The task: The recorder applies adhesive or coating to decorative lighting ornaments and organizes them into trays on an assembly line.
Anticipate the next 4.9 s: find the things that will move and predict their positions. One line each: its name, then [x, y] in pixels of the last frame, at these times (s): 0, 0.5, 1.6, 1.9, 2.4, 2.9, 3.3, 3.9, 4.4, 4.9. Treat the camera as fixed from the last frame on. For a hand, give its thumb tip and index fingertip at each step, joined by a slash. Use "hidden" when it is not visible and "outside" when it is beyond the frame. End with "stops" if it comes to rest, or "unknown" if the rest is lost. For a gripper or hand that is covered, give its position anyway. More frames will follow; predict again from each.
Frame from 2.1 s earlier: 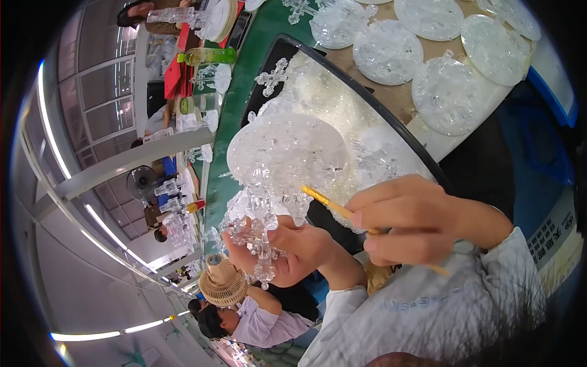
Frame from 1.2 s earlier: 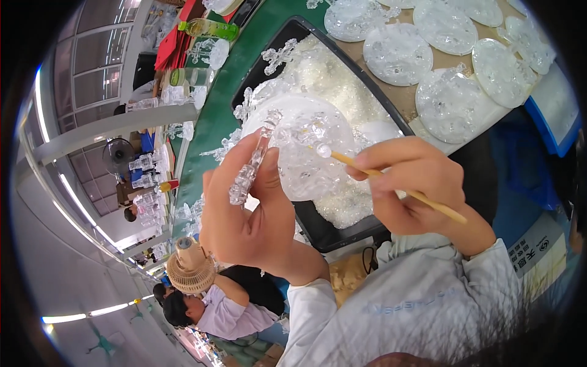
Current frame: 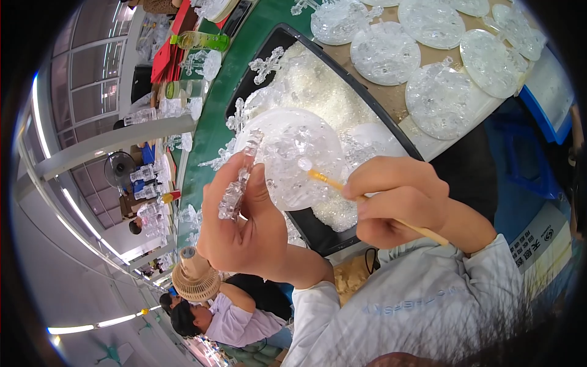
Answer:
thin wooden paintbrush: [376, 206] [376, 200] [382, 193] [385, 201] [390, 201] [398, 217] [408, 221] [384, 224] [395, 198] [406, 211]
clear cross ornament with round base: [280, 162] [274, 165] [266, 166] [266, 167] [263, 168] [265, 174] [266, 175] [268, 175] [266, 189] [258, 195]
left hand: [253, 162]/[228, 157] [249, 165]/[223, 160] [235, 177]/[212, 175] [228, 178]/[205, 176] [218, 183]/[195, 181] [218, 187]/[189, 189] [218, 188]/[188, 189] [233, 191]/[197, 194] [229, 228]/[211, 235] [212, 228]/[193, 235]
right hand: [365, 207]/[369, 203] [365, 200]/[370, 202] [373, 196]/[376, 196] [371, 196]/[371, 196] [377, 202]/[379, 199] [390, 217]/[397, 224] [394, 217]/[407, 222] [368, 221]/[373, 227] [390, 203]/[395, 202] [394, 214]/[409, 215]

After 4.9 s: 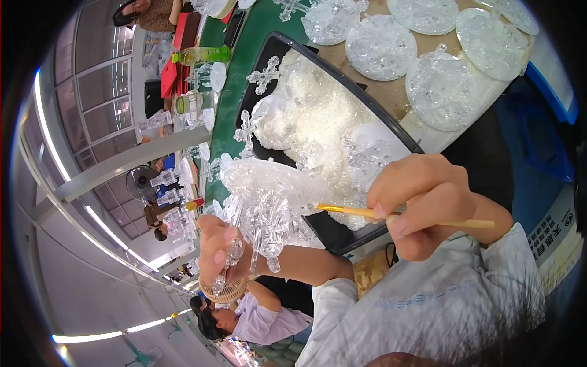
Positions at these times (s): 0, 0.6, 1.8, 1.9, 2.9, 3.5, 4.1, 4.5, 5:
thin wooden paintbrush: [401, 216] [392, 227] [384, 223] [381, 220] [406, 214] [286, 189] [356, 192] hidden hidden
clear cross ornament with round base: [266, 204] [257, 199] [263, 176] [261, 177] [275, 182] [244, 164] [253, 170] hidden hidden
left hand: [226, 237]/[210, 244] [211, 232]/[194, 241] [219, 210]/[198, 217] [223, 208]/[200, 212] [242, 188]/[218, 188] [280, 201]/[270, 183] [181, 240]/[189, 149] [266, 181]/[275, 157] [350, 183]/[338, 139]
right hand: [391, 217]/[401, 220] [377, 231]/[384, 230] [371, 224]/[374, 230] [369, 219]/[373, 226] [392, 219]/[395, 222] [307, 168]/[270, 158] [341, 147]/[305, 137] unknown

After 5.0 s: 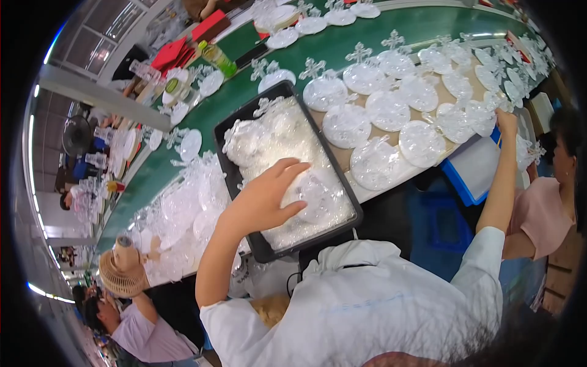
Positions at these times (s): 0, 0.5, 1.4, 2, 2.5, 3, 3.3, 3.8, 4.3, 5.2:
thin wooden paintbrush: hidden hidden [305, 164] [298, 156] hidden hidden hidden [250, 120] [276, 88] [367, 213]
clear cross ornament with round base: [189, 144] [189, 144] [189, 144] [189, 144] [236, 98] [212, 145] [263, 181] [260, 177] stops
clear cross ornament with round base: [276, 81] [276, 81] [276, 81] [276, 81] [342, 49] [310, 27] [247, 97] [259, 162] [280, 134] [277, 133]
clear cross ornament with round base: hidden [281, 212] [277, 214] [278, 227] stops
left hand: [301, 199]/[306, 166] [256, 192]/[249, 183] [266, 221]/[260, 223] [209, 104]/[200, 96] [225, 92]/[226, 90] [192, 146]/[188, 146] [240, 173]/[240, 169] [328, 222]/[339, 213] [304, 225]/[350, 213] [330, 216]/[334, 213]
right hand: [495, 109]/[497, 118] [435, 139]/[439, 121] [301, 157]/[292, 152] [305, 160]/[305, 156] [344, 40]/[331, 30] [321, 12]/[323, 7] [258, 71]/[266, 59] [235, 149]/[240, 135] [261, 110]/[263, 97] [347, 203]/[349, 200]

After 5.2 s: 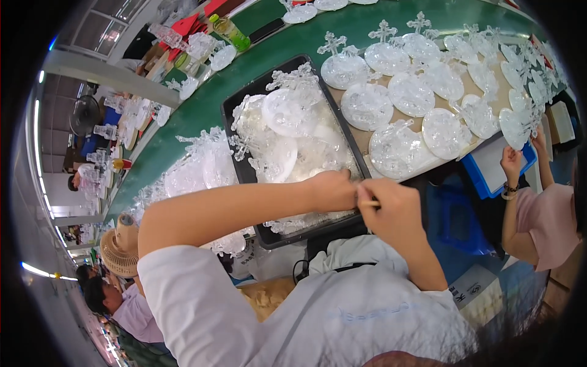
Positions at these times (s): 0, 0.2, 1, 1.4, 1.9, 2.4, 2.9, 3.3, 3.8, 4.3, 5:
thin wooden paintbrush: [385, 203] [384, 213] [323, 70] [307, 70] [320, 95] [319, 89] [318, 81] [343, 134] [372, 212] [361, 218] [347, 226]
left hand: [343, 201]/[347, 198] [334, 200]/[334, 197] [274, 124]/[277, 92] [272, 99]/[275, 76] [282, 95]/[296, 73] [282, 103]/[295, 80] [292, 165]/[296, 151] [325, 208]/[352, 200] [327, 210]/[333, 203] [296, 188]/[304, 184] [331, 141]/[330, 136]
right hand: [364, 190]/[367, 187] [366, 199]/[368, 197] [309, 81]/[308, 61] [300, 85]/[299, 81] [307, 98]/[307, 94] [308, 95]/[307, 89] [309, 90]/[319, 87] [350, 138]/[351, 129] [352, 201]/[351, 193] [355, 189]/[358, 173] [330, 226]/[324, 210]

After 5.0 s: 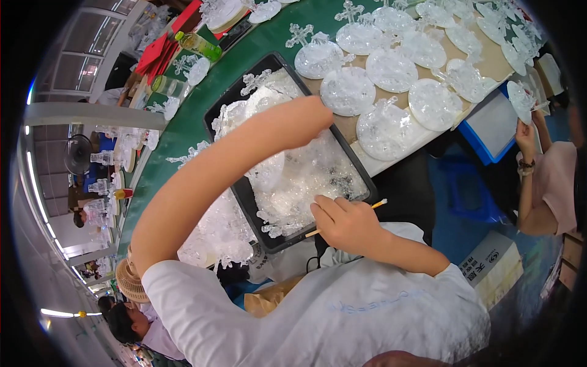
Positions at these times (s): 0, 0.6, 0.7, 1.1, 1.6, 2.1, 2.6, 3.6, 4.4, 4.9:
thin wooden paintbrush: [347, 217] [372, 213] [344, 207] [321, 189] [342, 169] [365, 147] [375, 159] [360, 182] [357, 174] [348, 171]
clear cross ornament with round base: [284, 211] [284, 211] [284, 211] [279, 206] [296, 185] [305, 153] [310, 165] [293, 172] [295, 162] [274, 159]
left hand: [316, 133]/[315, 128] [299, 184]/[303, 178] [285, 179]/[290, 171] [265, 175]/[268, 167] [267, 203]/[265, 194] [287, 216]/[307, 196] [299, 211]/[299, 209] [254, 172]/[257, 145] [250, 175]/[250, 132] [202, 177]/[199, 164]
right hand: [329, 220]/[321, 204] [347, 210]/[341, 201] [319, 217]/[311, 206] [307, 206]/[304, 201] [311, 155]/[315, 156] [333, 125]/[331, 134] [349, 132]/[346, 141] [337, 150]/[330, 152] [333, 139]/[323, 149] [313, 150]/[312, 151]

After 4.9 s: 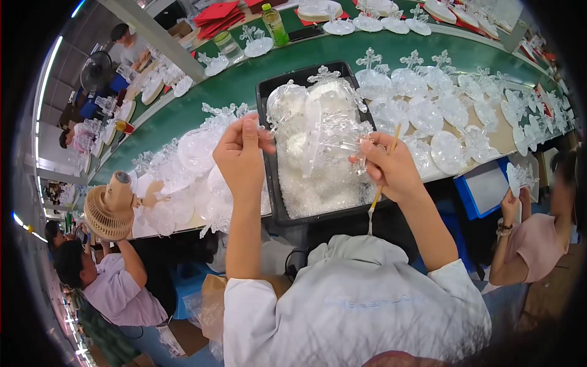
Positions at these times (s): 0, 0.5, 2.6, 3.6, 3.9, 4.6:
thin wooden paintbrush: [384, 170] [389, 176] [417, 147] [336, 167] [346, 162] [347, 161]
clear cross ornament with round base: [328, 138] [331, 145] [290, 142] [288, 138] stops
left hand: [256, 125]/[251, 115] [271, 126]/[297, 103] [270, 155]/[253, 146] [264, 159]/[255, 149] [260, 162]/[250, 151] [262, 147]/[245, 138]
right hand: [365, 143]/[360, 145] [355, 156]/[349, 156] [459, 142]/[403, 129] [326, 169]/[329, 159] [330, 162]/[334, 154] [335, 161]/[336, 151]

